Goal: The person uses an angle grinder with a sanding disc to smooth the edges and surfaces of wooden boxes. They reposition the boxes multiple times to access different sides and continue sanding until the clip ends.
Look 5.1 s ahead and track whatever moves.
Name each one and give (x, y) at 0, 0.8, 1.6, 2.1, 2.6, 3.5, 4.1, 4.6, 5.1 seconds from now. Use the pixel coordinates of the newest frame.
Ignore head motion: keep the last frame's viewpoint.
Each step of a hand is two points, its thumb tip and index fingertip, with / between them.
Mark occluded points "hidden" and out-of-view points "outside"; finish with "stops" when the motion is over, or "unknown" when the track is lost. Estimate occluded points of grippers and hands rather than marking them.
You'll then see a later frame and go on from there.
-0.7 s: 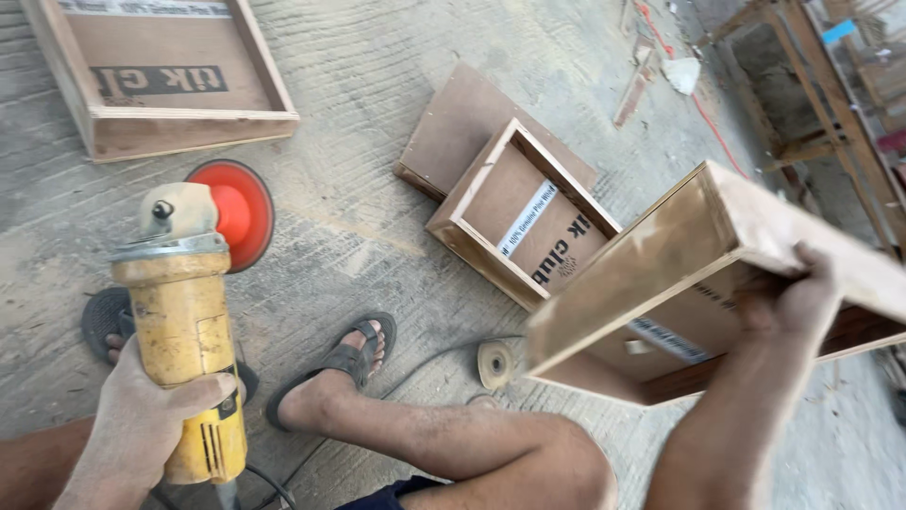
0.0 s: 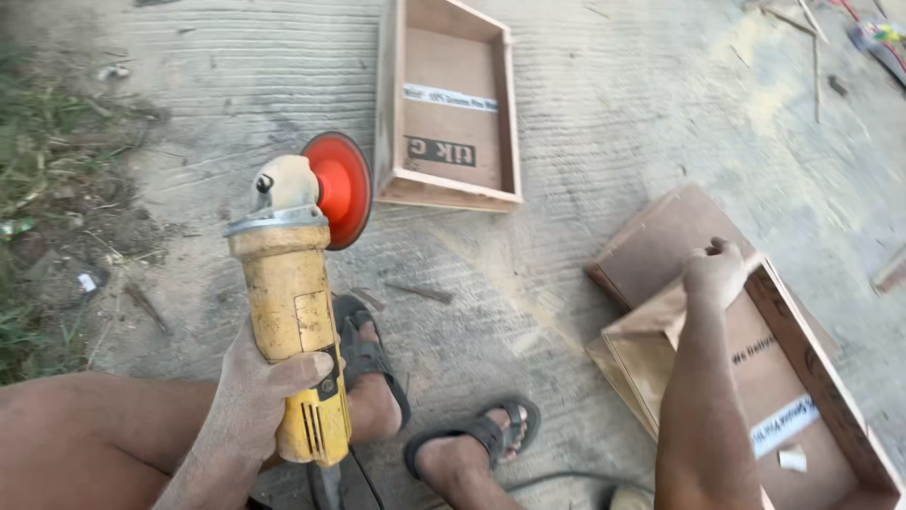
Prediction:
yellow angle grinder with red disc: (293, 297) (249, 295) (283, 302) (328, 282) (328, 329) (442, 398) (346, 317) (353, 323) (360, 332)
plywood box printed 'Desire We Deliver': (757, 404) (785, 418) stops
plywood box printed 'tik club': (447, 106) (461, 134) (469, 239) (504, 208) (513, 291) (542, 331) stops
left hand: (319, 364)/(310, 322) (265, 345)/(277, 324) (307, 364)/(299, 330) (349, 343)/(355, 307) (357, 409)/(348, 327) (444, 498)/(413, 348) (360, 348)/(319, 259) (365, 356)/(319, 267) (376, 366)/(330, 270)
right hand: (697, 251)/(707, 242) (445, 237)/(448, 231) (555, 257)/(569, 254) (597, 248)/(610, 228) (609, 354)/(617, 321) (442, 399)/(425, 347) (345, 271)/(329, 250) (352, 280)/(334, 257) (365, 286)/(347, 262)

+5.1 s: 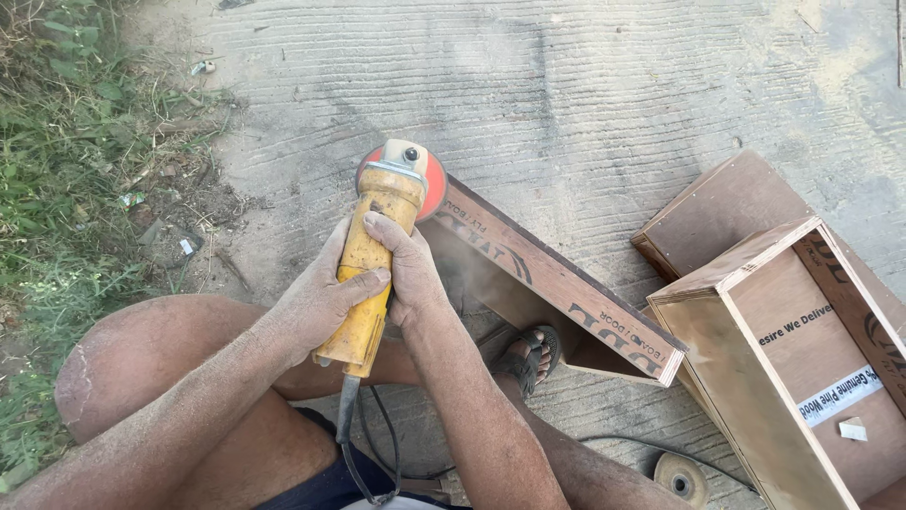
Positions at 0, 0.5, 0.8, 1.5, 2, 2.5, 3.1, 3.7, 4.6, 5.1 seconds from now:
yellow angle grinder with red disc: (374, 258) (400, 282) (368, 265) (382, 262) (446, 287) (503, 318) (571, 378) (626, 428) (643, 436) (649, 436)
left hand: (383, 275)/(353, 218) (411, 303)/(376, 235) (376, 283)/(346, 226) (393, 279)/(368, 217) (457, 312)/(433, 242) (509, 351)/(489, 275) (576, 415)/(559, 333) (637, 470)/(617, 378) (658, 478)/(639, 389) (663, 481)/(646, 389)
right hand: (374, 220)/(365, 213) (407, 248)/(394, 236) (370, 226)/(357, 216) (384, 226)/(375, 215) (454, 255)/(444, 239) (522, 293)/(508, 275) (594, 357)/(578, 333) (654, 411)/(633, 383) (674, 418)/(644, 388) (680, 420)/(650, 388)

